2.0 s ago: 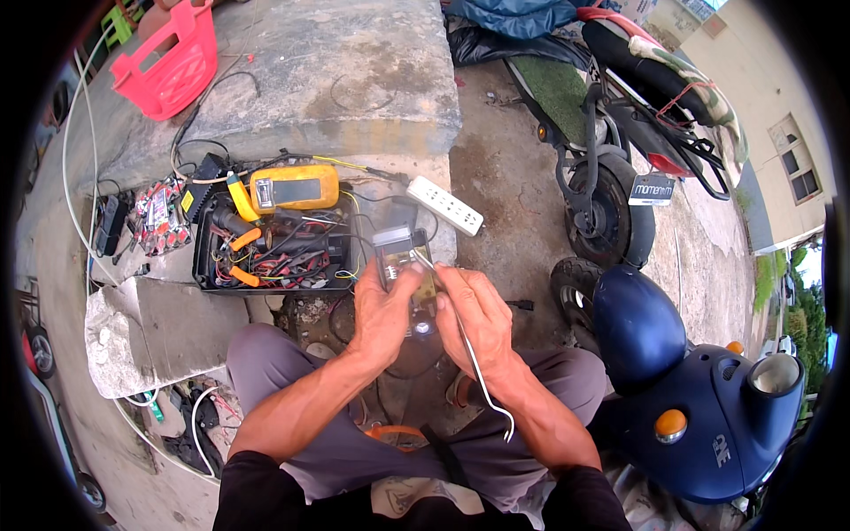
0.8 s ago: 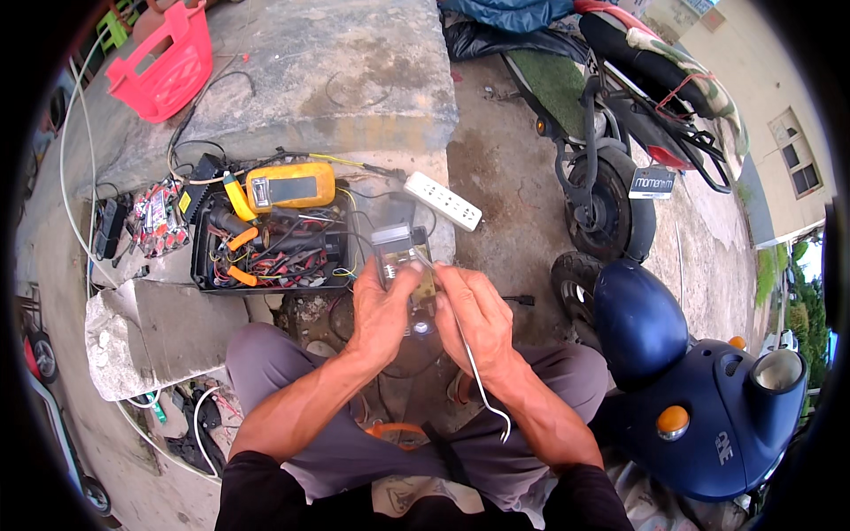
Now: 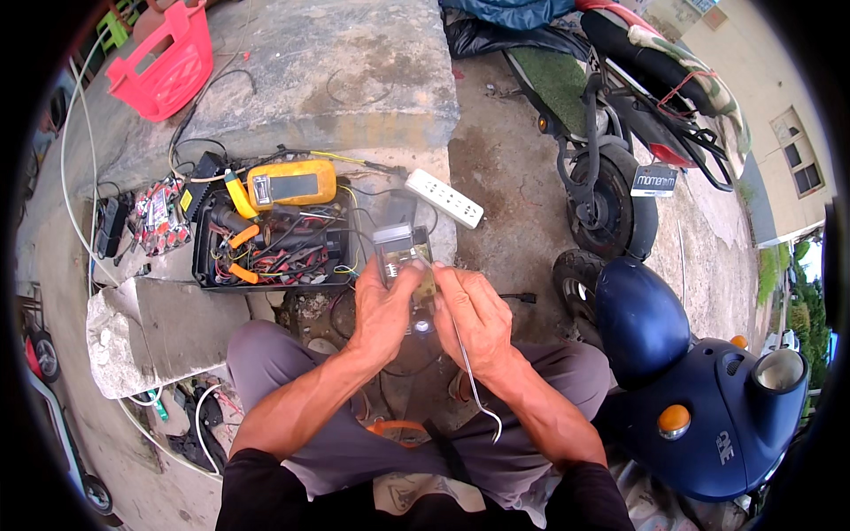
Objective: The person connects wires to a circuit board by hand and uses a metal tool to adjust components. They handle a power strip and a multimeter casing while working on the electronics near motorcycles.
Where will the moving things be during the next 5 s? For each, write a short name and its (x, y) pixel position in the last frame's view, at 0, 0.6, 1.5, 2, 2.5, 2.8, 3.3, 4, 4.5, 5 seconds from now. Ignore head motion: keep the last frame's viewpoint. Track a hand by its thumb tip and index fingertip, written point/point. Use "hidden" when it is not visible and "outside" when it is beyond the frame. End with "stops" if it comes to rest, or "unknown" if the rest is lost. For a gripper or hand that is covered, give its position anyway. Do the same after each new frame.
flat metal pry bar: (462, 348) (462, 350) (482, 342) (484, 344) (494, 339) (496, 336) (504, 330) (506, 324) (502, 325) (523, 313)
right hand: (444, 295)/(442, 263) (443, 296)/(441, 264) (454, 293)/(451, 258) (458, 291)/(453, 257) (457, 290)/(455, 256) (464, 286)/(452, 253) (460, 284)/(449, 249) (459, 278)/(445, 246) (457, 277)/(443, 245) (463, 279)/(451, 248)

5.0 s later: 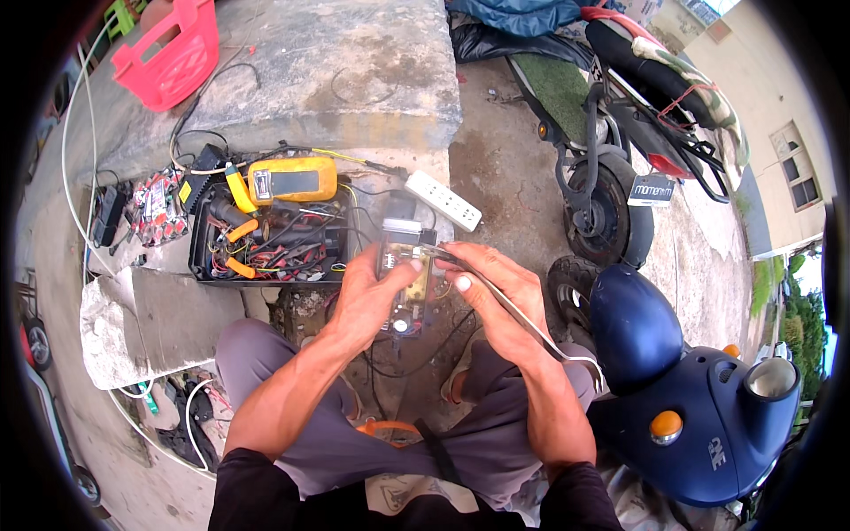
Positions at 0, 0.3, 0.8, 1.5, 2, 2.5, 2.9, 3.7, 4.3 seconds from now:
flat metal pry bar: (521, 316) (510, 308) (531, 270) (533, 268) (536, 261) (535, 250) (542, 253) (538, 258) (533, 269)
left hand: (413, 264)/(419, 254) (415, 262)/(420, 251) (413, 263)/(417, 252) (419, 266)/(422, 254) (420, 265)/(422, 253) (420, 261)/(426, 258) (411, 248)/(424, 256) (405, 239)/(426, 263) (402, 239)/(419, 261)
right hand: (462, 280)/(452, 249) (454, 288)/(446, 263) (471, 256)/(456, 249) (463, 262)/(458, 257) (473, 259)/(462, 258) (474, 253)/(463, 259) (469, 255)/(461, 265) (461, 256)/(451, 267) (456, 258)/(447, 263)

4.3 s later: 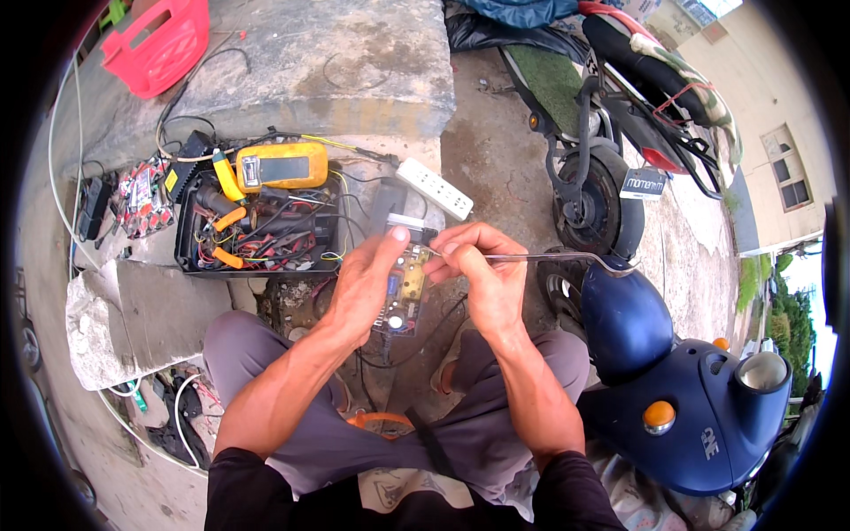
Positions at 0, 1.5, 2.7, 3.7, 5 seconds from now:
right hand: (453, 246)/(443, 251) (456, 245)/(447, 258) (458, 246)/(450, 256) (460, 247)/(451, 256) (464, 250)/(456, 264)

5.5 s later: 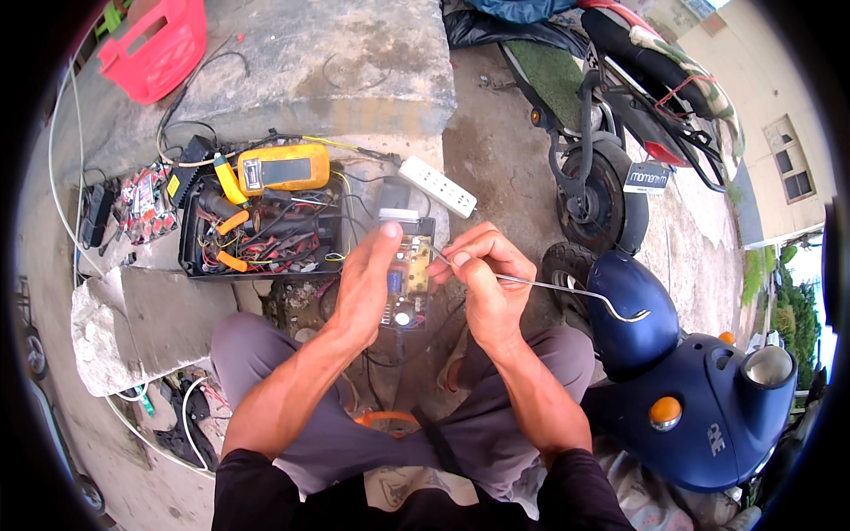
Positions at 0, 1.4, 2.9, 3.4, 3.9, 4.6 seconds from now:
open charger with circuit board: (404, 269) (404, 279) (385, 323) (346, 302) (342, 288) (358, 255)
flat metal pry bar: (539, 284) (537, 250) (328, 205) (310, 205) stops
dark-handled long-nose pliers: hidden hidden hidden hidden (358, 185) (447, 293)
left hand: (390, 218)/(419, 243) (383, 229)/(421, 244) (362, 266)/(409, 280) (306, 241)/(378, 256) (307, 230)/(363, 234) (343, 216)/(359, 217)
right hand: (456, 254)/(453, 263) (477, 238)/(485, 249) (317, 242)/(315, 240) (300, 229)/(296, 222) (394, 150)/(396, 159) (445, 300)/(425, 307)

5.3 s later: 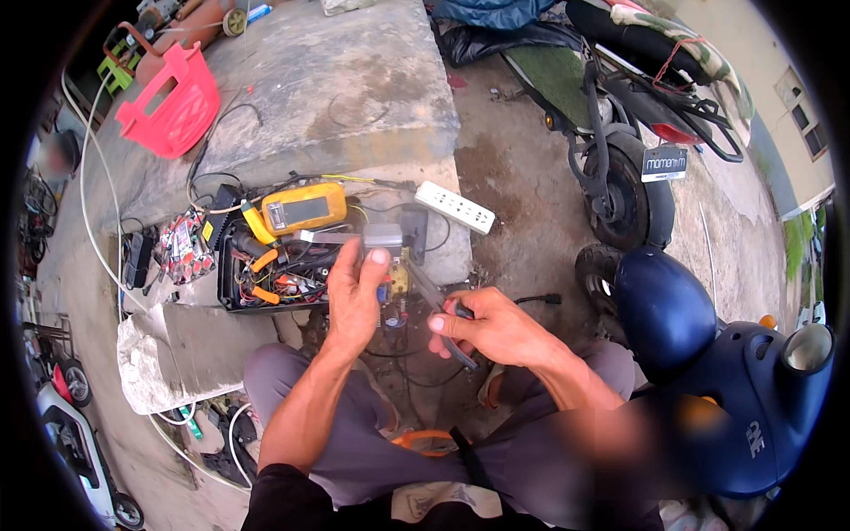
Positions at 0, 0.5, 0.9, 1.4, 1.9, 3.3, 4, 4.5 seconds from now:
dark-handled long-nose pliers: (441, 308) (437, 306) (439, 305) (437, 303) (439, 302) (431, 266) (430, 268) (424, 267)
left hand: (381, 249)/(385, 239) (381, 251)/(383, 239) (381, 250)/(388, 240) (381, 245)/(390, 241) (379, 242)/(388, 239) (349, 236)/(365, 236) stops
right hand: (433, 320)/(444, 338) (428, 314)/(435, 335) (429, 315)/(439, 337) (425, 315)/(437, 336) (430, 315)/(437, 330) (448, 280)/(443, 243) (448, 280)/(442, 241) (443, 283)/(440, 249)

